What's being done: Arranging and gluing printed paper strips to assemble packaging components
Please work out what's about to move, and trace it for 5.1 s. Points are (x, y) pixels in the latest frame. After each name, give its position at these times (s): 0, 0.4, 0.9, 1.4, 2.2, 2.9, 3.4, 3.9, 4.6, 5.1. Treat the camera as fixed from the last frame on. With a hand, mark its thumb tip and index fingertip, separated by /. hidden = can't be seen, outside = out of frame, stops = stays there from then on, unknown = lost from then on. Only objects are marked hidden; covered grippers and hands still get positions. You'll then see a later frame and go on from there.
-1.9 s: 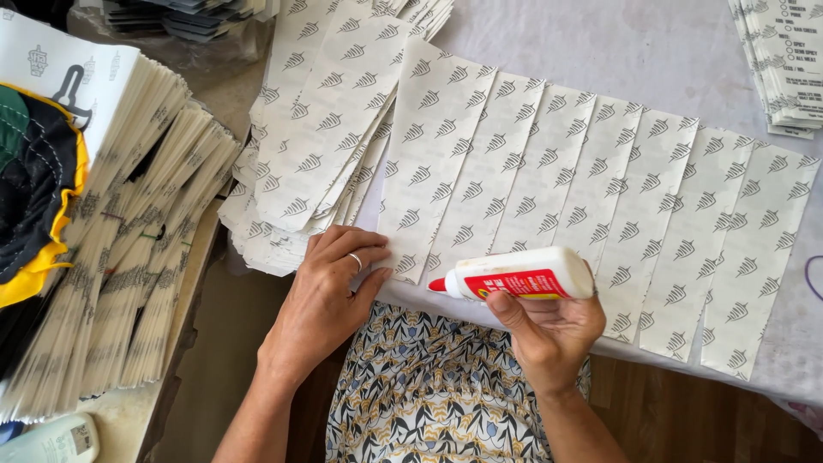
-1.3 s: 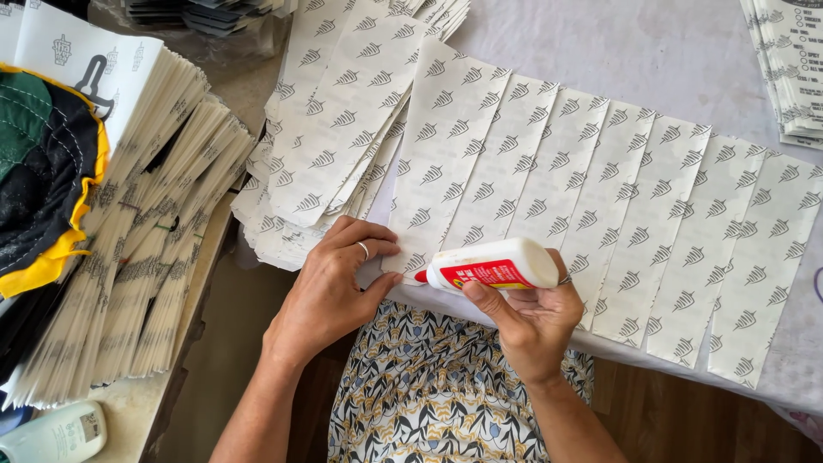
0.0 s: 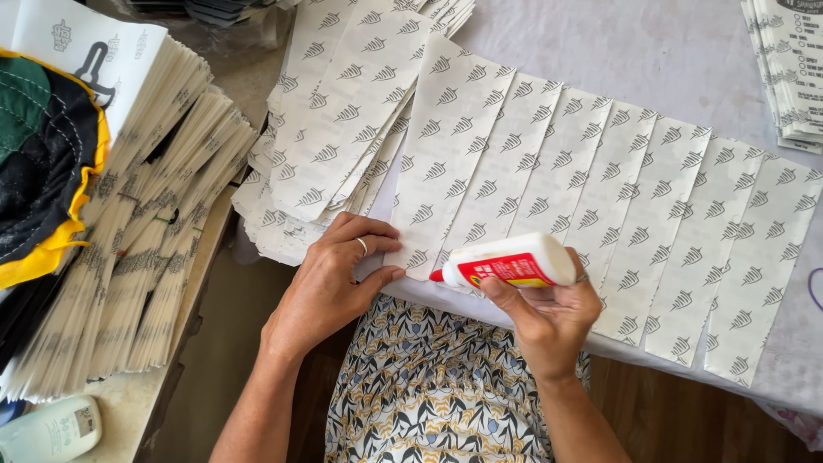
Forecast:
white glue bottle with red cap: (507, 265) (470, 264) (537, 277) outside stops
printed paper sleeve: (703, 251) (703, 251) (703, 251) (703, 251) (703, 251) (703, 251) (703, 251) (703, 251) (723, 261) (724, 259)
left hand: (397, 271)/(398, 251) (395, 256)/(399, 253) (384, 249)/(399, 249) (480, 261)/(493, 254) (753, 384)/(765, 370) (734, 379)/(738, 377) (740, 372)/(740, 373) (732, 374)/(728, 359) (690, 370)/(704, 358) (687, 365)/(680, 356)
right hand: (490, 287)/(517, 257) (452, 282)/(478, 254) (527, 289)/(552, 265) outside (790, 403)/(801, 393) (789, 397)/(789, 393) (781, 378)/(803, 379) (791, 378)/(797, 375) (726, 383)/(748, 368) (728, 376)/(727, 370)

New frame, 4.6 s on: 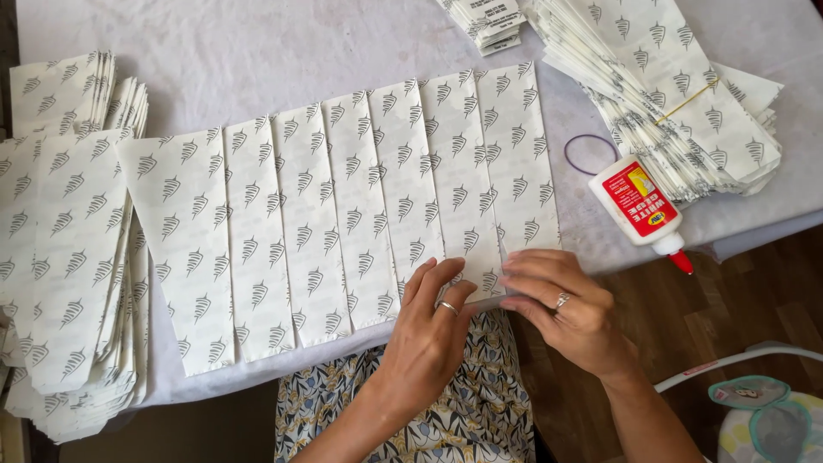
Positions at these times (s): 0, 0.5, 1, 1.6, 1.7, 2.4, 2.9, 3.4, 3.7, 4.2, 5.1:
left hand: (472, 302)/(470, 287) (463, 300)/(458, 294) (465, 289)/(459, 298) (469, 284)/(461, 275) (472, 286)/(461, 279) (403, 316)/(403, 301) (406, 318)/(398, 310) (406, 305)/(397, 315) (399, 308)/(395, 303) (403, 303)/(403, 287) (340, 334)/(342, 316)
right hand: (503, 296)/(503, 276) (501, 289)/(494, 286) (495, 280)/(504, 279) (498, 273)/(488, 272) (497, 274)/(488, 272) (435, 307)/(430, 296) (445, 301)/(438, 297) (436, 294)/(444, 298) (422, 294)/(426, 279) (437, 286)/(430, 276) (372, 321)/(365, 308)

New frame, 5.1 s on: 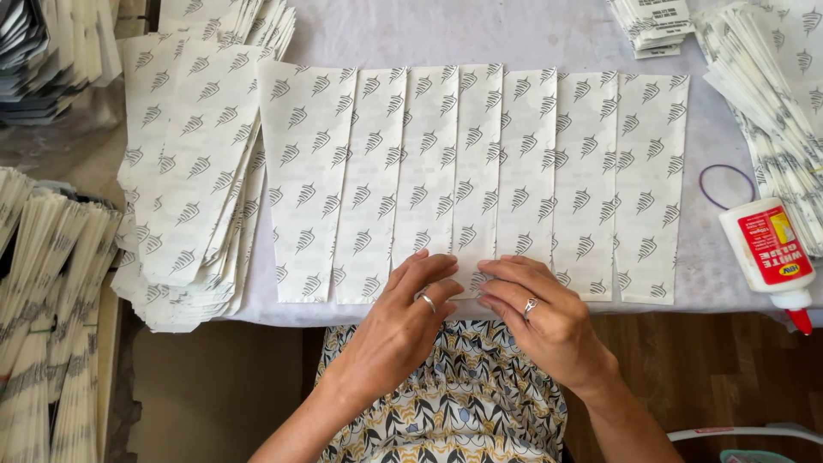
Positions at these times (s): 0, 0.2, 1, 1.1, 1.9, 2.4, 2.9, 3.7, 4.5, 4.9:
printed paper sleeve: (427, 180) (427, 180) (427, 180) (427, 180) (427, 180) (427, 180) (427, 180) (416, 179) (407, 186) (406, 186)
left hand: (453, 303)/(459, 286) (435, 293)/(445, 278) (452, 303)/(447, 293) (446, 299)/(446, 291) (451, 296)/(445, 300) (435, 296)/(441, 282) (431, 306)/(442, 290) (378, 297)/(378, 280) (368, 304)/(377, 301) (382, 298)/(378, 300)
right hand: (482, 299)/(480, 284) (486, 299)/(485, 284) (487, 297)/(489, 284) (483, 300)/(490, 285) (484, 290)/(489, 296) (482, 286)/(488, 288) (486, 282)/(486, 287) (414, 296)/(414, 286) (420, 301)/(417, 300) (417, 291)/(419, 295)

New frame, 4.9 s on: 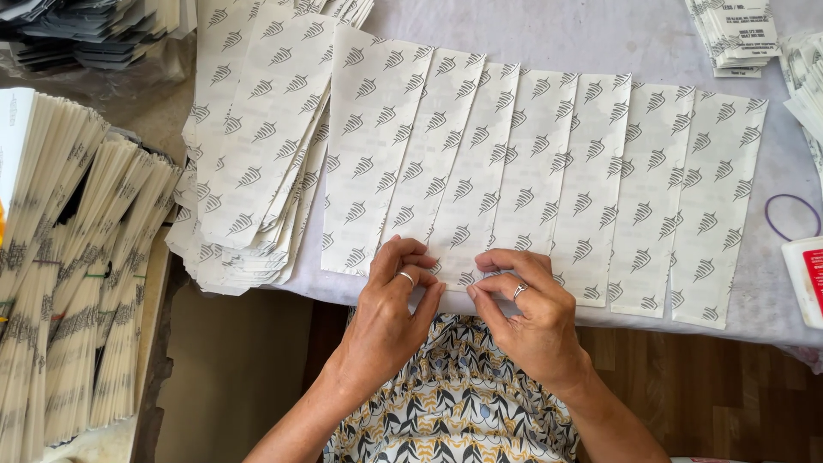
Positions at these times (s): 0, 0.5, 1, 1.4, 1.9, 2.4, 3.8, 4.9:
left hand: (438, 285)/(433, 287) (423, 281)/(429, 267) (429, 282)/(432, 264) (369, 283)/(371, 265) (348, 284)/(357, 262) (368, 284)/(368, 284) (384, 273)/(369, 261) (310, 260)/(309, 242)
right hand: (475, 282)/(477, 287) (470, 282)/(468, 275) (475, 280)/(469, 274) (421, 285)/(420, 261) (399, 282)/(398, 278) (408, 288)/(410, 293) (407, 279)/(400, 270) (343, 264)/(342, 257)

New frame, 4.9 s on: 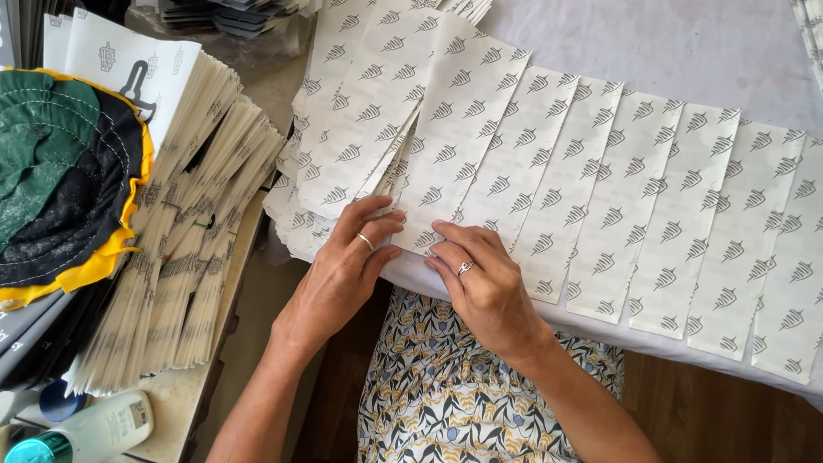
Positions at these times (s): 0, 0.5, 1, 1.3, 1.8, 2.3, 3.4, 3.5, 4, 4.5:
left hand: (397, 246)/(399, 228) (397, 249)/(394, 252) (403, 242)/(393, 243) (400, 242)/(397, 232) (414, 241)/(398, 223) (399, 236)/(393, 225) (401, 235)/(400, 227) (402, 236)/(401, 228) (453, 297)/(453, 289) (416, 278)/(413, 285)
right hand: (428, 255)/(430, 248) (434, 257)/(437, 263) (435, 250)/(443, 256) (422, 245)/(424, 246) (435, 254)/(432, 250) (410, 281)/(410, 273) (441, 251)/(440, 253) (441, 252)/(440, 254) (487, 303)/(493, 295) (522, 307)/(533, 313)

